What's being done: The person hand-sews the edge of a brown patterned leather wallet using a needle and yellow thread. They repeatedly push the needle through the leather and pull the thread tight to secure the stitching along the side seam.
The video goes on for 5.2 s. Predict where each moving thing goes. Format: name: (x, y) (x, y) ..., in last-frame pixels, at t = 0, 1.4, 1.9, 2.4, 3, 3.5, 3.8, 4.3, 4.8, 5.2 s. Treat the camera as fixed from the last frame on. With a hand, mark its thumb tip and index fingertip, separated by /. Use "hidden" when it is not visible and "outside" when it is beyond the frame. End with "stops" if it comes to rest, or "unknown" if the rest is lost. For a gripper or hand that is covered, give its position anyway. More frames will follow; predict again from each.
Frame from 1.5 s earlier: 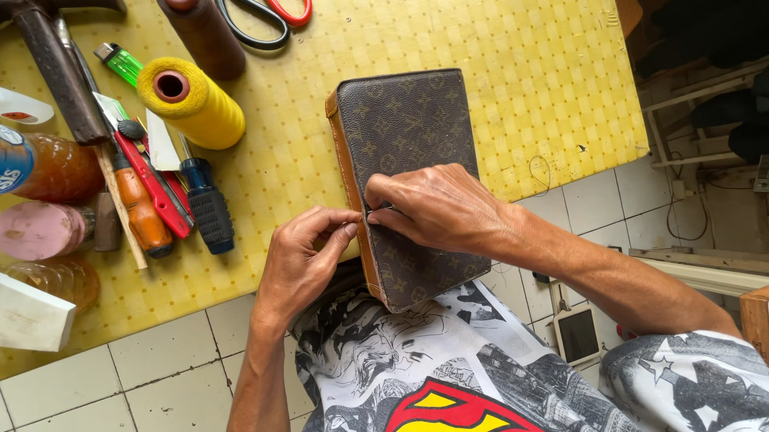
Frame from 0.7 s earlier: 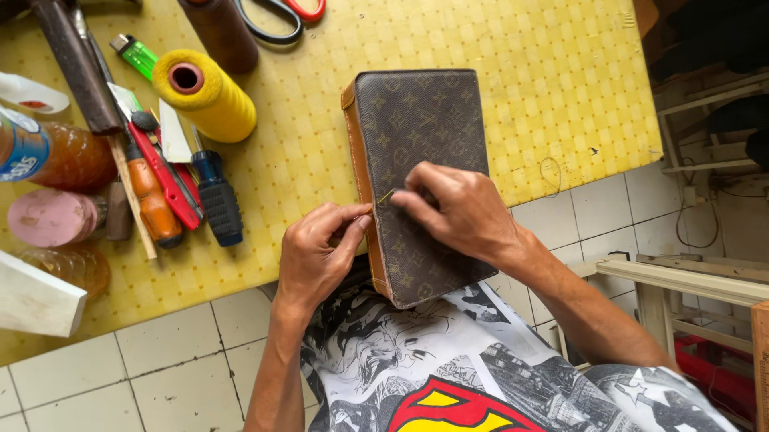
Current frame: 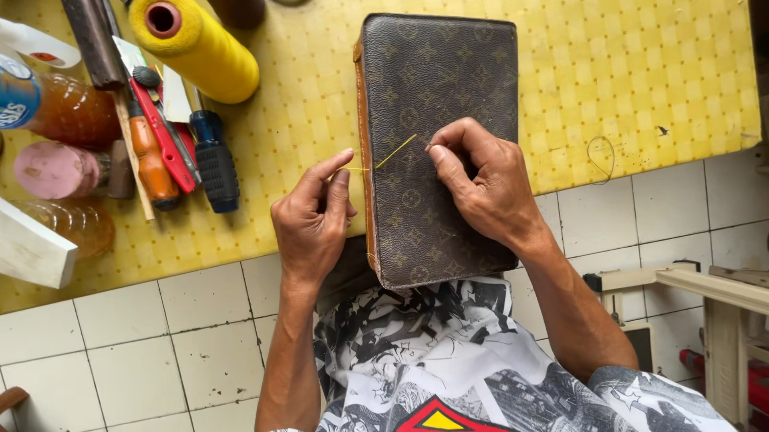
sewing needle with dark handle: (424, 143) (414, 171) (410, 182) (400, 173) (399, 175) (605, 151) (547, 163) (460, 181) (405, 161) (427, 161)
yellow thread strand: (380, 164) (374, 172) (373, 172) (373, 172) (372, 172) (355, 173) (348, 184) (386, 173) (377, 177) (362, 178)
left hand: (343, 173)/(353, 152) (327, 178)/(332, 166) (324, 179)/(328, 166) (325, 179)/(330, 167) (325, 180)/(329, 166) (299, 184)/(304, 174) (286, 211)/(290, 201) (368, 186)/(364, 167) (321, 171)/(345, 181) (350, 180)/(354, 163)
right hand: (432, 149)/(429, 150) (421, 178)/(426, 171) (414, 188)/(419, 180) (406, 180)/(410, 172) (405, 182)/(409, 176) (650, 109)/(641, 111) unknown

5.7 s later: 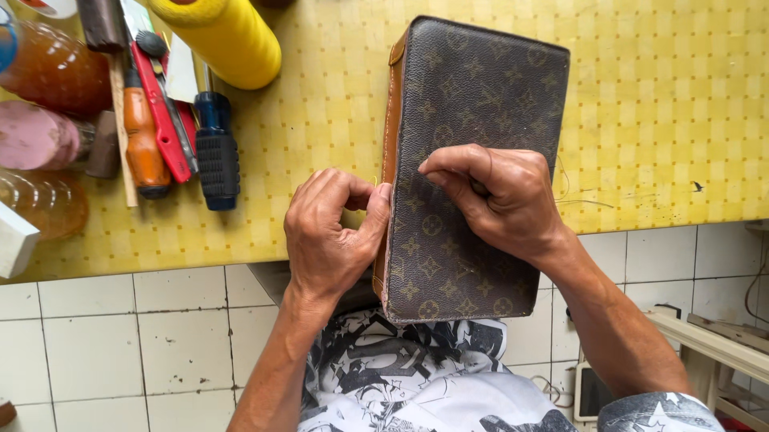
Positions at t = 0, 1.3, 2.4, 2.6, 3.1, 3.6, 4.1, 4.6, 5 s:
brown patterned leather wallet: (469, 170) (473, 171) (474, 165) (474, 165) (433, 192) (534, 208) (538, 215) (532, 215) (530, 214)
sewing needle with dark handle: hidden hidden (420, 186) (419, 186) (456, 207) (601, 230) (599, 245) (578, 236) (570, 238)
yellow thread strand: hidden (389, 187) hidden hidden (394, 205) (551, 235) (547, 252) (524, 244) (516, 244)
left hand: (384, 184)/(374, 203) (398, 211)/(390, 154) (403, 209)/(404, 163) (402, 209)/(403, 162) (410, 235)/(413, 165) (579, 272)/(589, 208) (570, 277)/(584, 236) (550, 272)/(559, 240) (548, 268)/(555, 239)
right hand: (431, 166)/(421, 165) (683, 293)/(681, 280) (440, 211)/(428, 182) (441, 210)/(427, 183) (474, 236)/(465, 206) (608, 258)/(611, 232) (612, 268)/(611, 249) (581, 253)/(587, 239) (582, 254)/(581, 238)

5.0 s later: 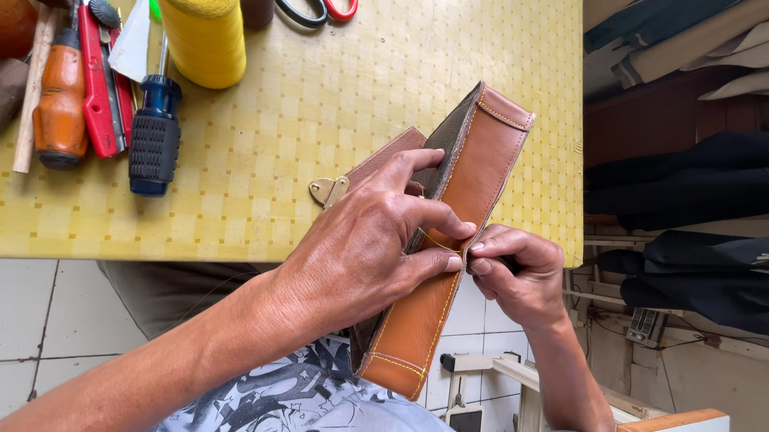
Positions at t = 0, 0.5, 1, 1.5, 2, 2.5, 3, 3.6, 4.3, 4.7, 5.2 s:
brown patterned leather wallet: (437, 240) (437, 239) (442, 244) (441, 243) (454, 242) (450, 244) (476, 253) (478, 253) (447, 246) (356, 226) (348, 225)
sewing needle with dark handle: (470, 252) (471, 253) (474, 257) (469, 253) (483, 264) (487, 263) hidden hidden (480, 284) (386, 237) (344, 228)
yellow thread strand: (440, 244) (439, 244) (446, 250) (447, 251) (469, 260) (467, 266) (487, 297) (491, 298) (454, 277) (347, 239) (310, 234)
left hand: (461, 262)/(467, 242) (457, 263)/(463, 243) (461, 267)/(468, 248) (460, 263)/(464, 245) (458, 268)/(451, 263) (453, 273)/(449, 266) (474, 294)/(461, 299) (477, 295)/(458, 304) (439, 280)/(437, 275) (335, 248)/(341, 229) (320, 254)/(326, 217)
right hand: (477, 265)/(477, 253) (482, 259)/(478, 252) (486, 263)/(482, 256) (470, 264)/(480, 255) (479, 275)/(488, 262) (478, 274)/(485, 261) (492, 302)/(492, 296) (491, 305)/(487, 296) (467, 290)/(473, 276) (396, 258)/(394, 236) (367, 244)/(358, 233)

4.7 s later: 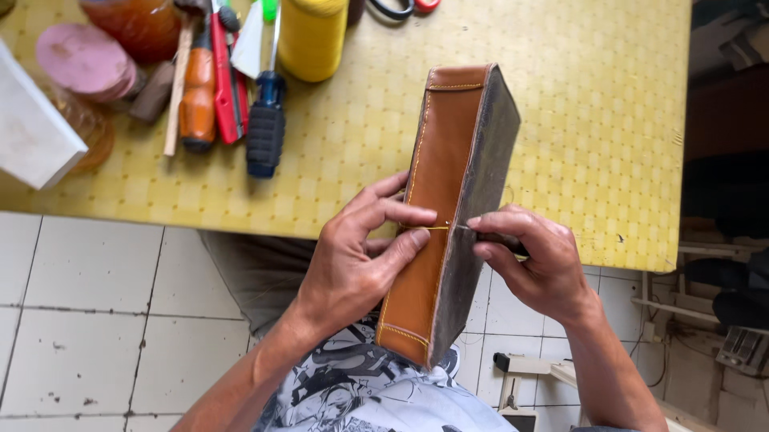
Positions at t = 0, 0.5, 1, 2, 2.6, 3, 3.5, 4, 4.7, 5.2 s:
brown patterned leather wallet: (447, 216) (438, 216) (462, 213) (461, 231) (462, 228) (461, 226) (461, 224) (474, 221) stops
sewing needle with dark handle: (469, 229) (428, 218) (432, 218) (441, 242) (433, 237) (433, 237) (429, 238) (428, 223) (477, 200) (471, 190)
yellow thread strand: (437, 228) (399, 221) (405, 223) (419, 243) (407, 238) (415, 237) (419, 237) (421, 223) (448, 201) (445, 206)
left hand: (425, 235)/(432, 218) (407, 241)/(414, 206) (389, 245)/(390, 231) (420, 266)/(417, 229) (373, 236)/(381, 233) (411, 243)/(411, 233) (409, 248)/(414, 241) (414, 226)/(420, 222) (406, 205)/(420, 196) (412, 229)/(421, 222)
right hand: (478, 250)/(477, 228) (451, 234)/(441, 224) (444, 238)/(444, 221) (454, 258)/(453, 243) (448, 252)/(446, 239) (435, 247)/(450, 235) (431, 240)/(448, 234) (431, 227)/(469, 239) (481, 203)/(472, 220) (481, 193)/(471, 198)

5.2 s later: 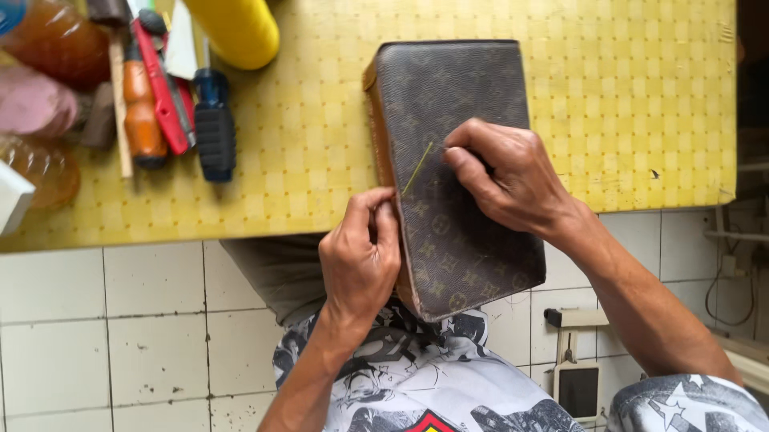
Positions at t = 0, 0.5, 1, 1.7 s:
sewing needle with dark handle: (441, 146) (478, 168) (443, 185) (432, 198)
yellow thread strand: (416, 170) (408, 189) stops
left hand: (385, 203)/(393, 194) (364, 194)/(378, 183) stops
right hand: (451, 148)/(443, 155) (495, 169)/(489, 165) (454, 184)/(450, 184) (448, 195)/(445, 194)

